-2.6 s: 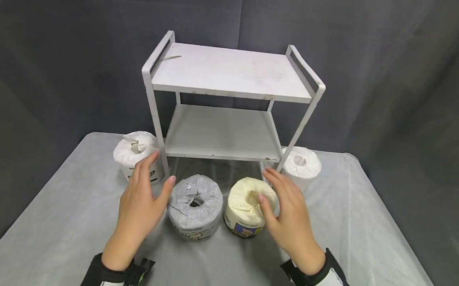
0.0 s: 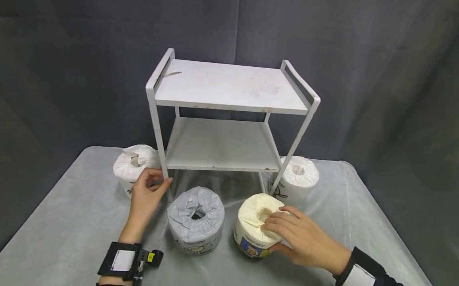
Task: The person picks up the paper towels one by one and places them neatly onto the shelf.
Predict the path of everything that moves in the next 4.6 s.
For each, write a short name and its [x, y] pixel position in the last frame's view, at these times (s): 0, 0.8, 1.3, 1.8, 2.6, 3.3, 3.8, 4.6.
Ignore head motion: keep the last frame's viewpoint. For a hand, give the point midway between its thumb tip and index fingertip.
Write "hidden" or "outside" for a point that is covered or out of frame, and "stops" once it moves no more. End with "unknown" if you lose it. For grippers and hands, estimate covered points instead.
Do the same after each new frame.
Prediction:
yellow wrapped paper roll: [258, 226] [258, 215] [252, 201] [246, 186] [229, 157] [213, 149] [208, 143] [199, 138]
right hand: [263, 231] [261, 223] [256, 210] [250, 194] [230, 164] [212, 149] [204, 144] [197, 137]

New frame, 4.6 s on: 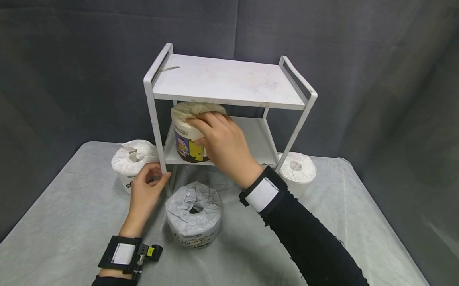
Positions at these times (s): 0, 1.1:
yellow wrapped paper roll: [197, 133] [190, 127]
right hand: [195, 131] [194, 122]

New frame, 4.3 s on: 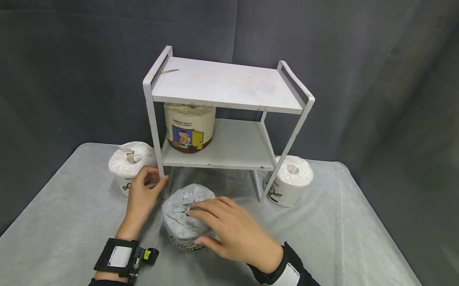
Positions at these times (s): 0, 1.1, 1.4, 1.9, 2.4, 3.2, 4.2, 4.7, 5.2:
gray wrapped paper roll: [190, 217] [189, 216] [190, 217] [190, 218] [192, 225] [199, 213] [208, 186] [223, 174] [233, 167]
right hand: [195, 222] [196, 228] [197, 228] [197, 230] [197, 233] [201, 221] [212, 198] [225, 186] [233, 177]

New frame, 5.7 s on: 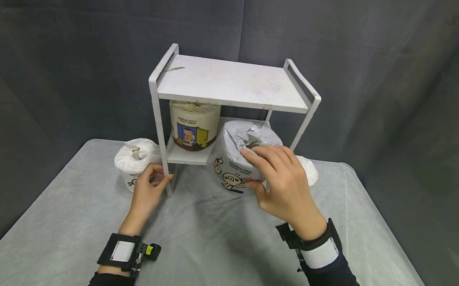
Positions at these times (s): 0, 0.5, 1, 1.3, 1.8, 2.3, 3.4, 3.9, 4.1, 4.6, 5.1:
gray wrapped paper roll: [245, 156] [251, 149] [254, 145] [251, 145] [247, 142] [247, 135] [247, 131] stops
right hand: [245, 163] [252, 154] [250, 149] [247, 146] [245, 143] [245, 136] [240, 124] [234, 120] [233, 122] [234, 123] [238, 123]

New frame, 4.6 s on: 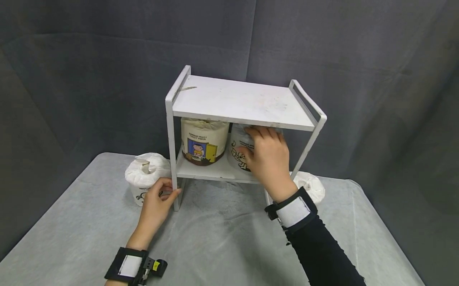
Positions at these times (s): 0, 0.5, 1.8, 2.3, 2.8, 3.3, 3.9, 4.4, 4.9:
right hand: [242, 139] [246, 139] [250, 140] [254, 156] [260, 175] [271, 185] [291, 185] [295, 188] [294, 191]

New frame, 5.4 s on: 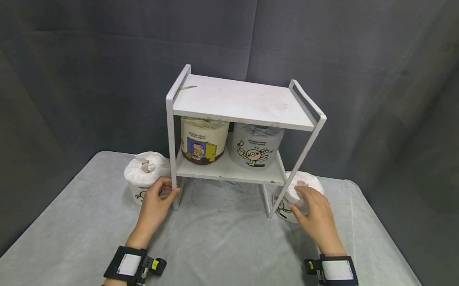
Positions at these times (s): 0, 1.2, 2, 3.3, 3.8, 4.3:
white wrapped paper roll: [298, 197] [299, 198] [303, 198] [314, 212] [321, 215] [314, 218]
right hand: [290, 194] [290, 196] [294, 197] [298, 209] [301, 213] [295, 219]

